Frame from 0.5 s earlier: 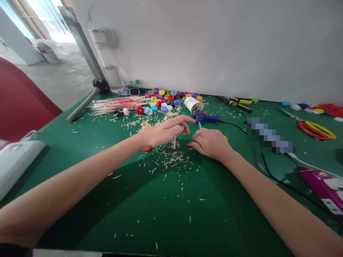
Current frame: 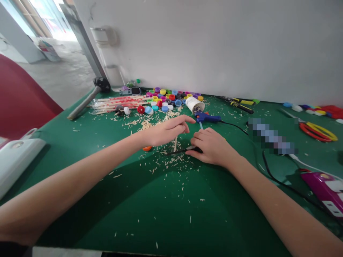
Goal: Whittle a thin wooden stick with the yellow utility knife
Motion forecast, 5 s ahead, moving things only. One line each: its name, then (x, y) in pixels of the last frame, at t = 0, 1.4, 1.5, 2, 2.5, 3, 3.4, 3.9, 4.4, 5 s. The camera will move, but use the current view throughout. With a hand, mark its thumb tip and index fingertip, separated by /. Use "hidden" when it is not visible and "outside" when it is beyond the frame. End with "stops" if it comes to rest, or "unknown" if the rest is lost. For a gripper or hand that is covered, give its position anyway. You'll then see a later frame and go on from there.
yellow utility knife: (197, 148) (198, 145) (199, 141) (207, 132) (207, 132) (207, 131) (208, 131) (205, 133) (207, 134) (204, 137)
thin wooden stick: (176, 143) (168, 134) (165, 130) (169, 126) (172, 121) (172, 119) (173, 118) (167, 145) hidden hidden
left hand: (186, 125)/(195, 125) (178, 114)/(185, 117) (172, 104)/(179, 109) (187, 128)/(184, 125) (185, 124)/(183, 126) (186, 122)/(184, 126) (187, 121)/(184, 124) (181, 123)/(179, 124) (182, 120)/(183, 121) (178, 126)/(178, 126)
right hand: (187, 153)/(194, 147) (189, 147)/(196, 145) (191, 143)/(198, 143) (199, 130)/(205, 135) (199, 130)/(205, 135) (199, 128)/(204, 137) (200, 128)/(206, 136) (198, 131)/(203, 136) (199, 130)/(204, 136) (195, 133)/(200, 138)

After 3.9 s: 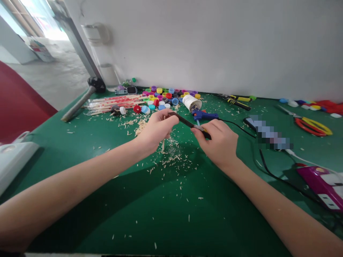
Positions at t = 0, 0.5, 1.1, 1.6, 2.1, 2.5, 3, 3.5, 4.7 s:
yellow utility knife: (202, 131) (203, 132) (201, 135) (200, 134) (203, 136) (201, 146) (200, 151) (199, 150) (202, 143)
left hand: (177, 121)/(176, 122) (179, 118)/(179, 120) (174, 125)/(174, 125) (173, 121)/(175, 123) (175, 126)/(174, 117) (172, 126)/(171, 126) (171, 137)/(171, 136) (173, 136)/(171, 136) (164, 139)/(160, 144)
right hand: (194, 130)/(200, 134) (195, 128)/(201, 134) (192, 132)/(197, 136) (192, 130)/(198, 138) (193, 127)/(201, 141) (187, 134)/(197, 148) (185, 140)/(197, 153) (184, 140)/(196, 152) (191, 128)/(197, 142)

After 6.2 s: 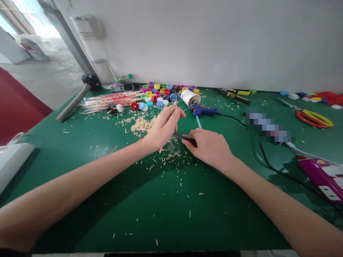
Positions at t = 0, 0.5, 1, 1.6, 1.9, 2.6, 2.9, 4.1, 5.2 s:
yellow utility knife: (193, 141) (192, 143) (188, 146) (189, 145) (188, 139) (194, 137) (192, 141) (195, 141) (191, 141)
thin wooden stick: (175, 131) (167, 132) (163, 137) hidden hidden (168, 129) (168, 132) hidden hidden
left hand: (177, 110)/(184, 118) (175, 105)/(181, 109) (172, 98)/(167, 119) (179, 106)/(166, 126) (180, 108)/(169, 128) (169, 91)/(158, 117) (175, 98)/(165, 122) (180, 110)/(170, 131) (179, 106)/(177, 125)
right hand: (186, 140)/(195, 144) (185, 142)/(193, 145) (181, 146)/(191, 149) (181, 146)/(192, 149) (185, 139)/(192, 141) (189, 138)/(200, 142) (187, 141)/(198, 145) (186, 141)/(198, 148) (184, 142)/(194, 146)

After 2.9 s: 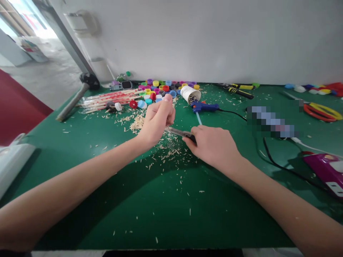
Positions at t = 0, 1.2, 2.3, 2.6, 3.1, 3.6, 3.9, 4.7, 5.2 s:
yellow utility knife: (192, 138) (195, 138) (191, 138) (185, 138) (185, 137) (178, 137) stops
left hand: (172, 93)/(163, 119) (178, 106)/(169, 128) (177, 102)/(176, 122) (177, 99)/(170, 121) (176, 101)/(169, 123) (183, 106)/(169, 127) (181, 109)/(163, 129) stops
right hand: (187, 138)/(198, 142) (186, 139)/(199, 145) (184, 139)/(194, 143) (183, 139)/(189, 141) (183, 138)/(189, 140) (181, 137)/(186, 142) (182, 136)/(190, 142) (178, 139)/(184, 143) (178, 136)/(185, 141)

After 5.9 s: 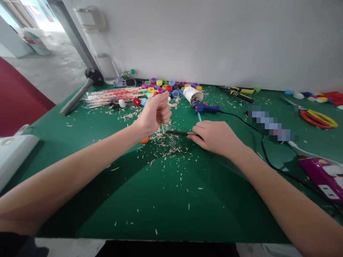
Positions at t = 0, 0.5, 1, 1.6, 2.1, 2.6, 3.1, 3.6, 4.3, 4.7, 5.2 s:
yellow utility knife: (192, 133) (181, 136) (177, 137) (192, 137) (191, 135) (189, 138) (186, 133) (191, 132) (190, 133) (182, 132) (182, 138)
thin wooden stick: (162, 128) hidden hidden hidden (167, 134) stops
left hand: (170, 91)/(155, 108) (189, 105)/(168, 121) (191, 105)/(171, 122) (191, 107)/(170, 123) (189, 108)/(170, 123) (185, 107)/(170, 122) (184, 107)/(169, 121) (182, 104)/(168, 118) (180, 102)/(166, 117) (181, 104)/(168, 118) (182, 106)/(168, 120)
right hand: (190, 135)/(199, 138) (178, 140)/(186, 138) (176, 140)/(179, 138) (188, 142)/(193, 138) (182, 141)/(195, 137) (180, 143)/(194, 140) (186, 137)/(183, 133) (188, 137)/(186, 134) (185, 137)/(186, 132) (182, 134)/(179, 131) (176, 138)/(175, 136)

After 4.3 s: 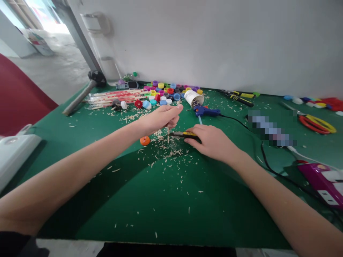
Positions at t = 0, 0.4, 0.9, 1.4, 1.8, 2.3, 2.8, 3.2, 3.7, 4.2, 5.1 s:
yellow utility knife: (192, 136) (183, 135) (183, 140) (178, 139) (177, 139) (177, 139) (187, 140) (200, 136) (198, 131) stops
right hand: (187, 139)/(187, 135) (183, 136)/(181, 133) (178, 141)/(176, 139) (178, 139)/(177, 138) (178, 141)/(176, 139) (177, 141)/(176, 141) (190, 144)/(177, 137) (206, 141)/(194, 132) (205, 136)/(196, 128) (202, 135)/(196, 131) (201, 134)/(196, 131)

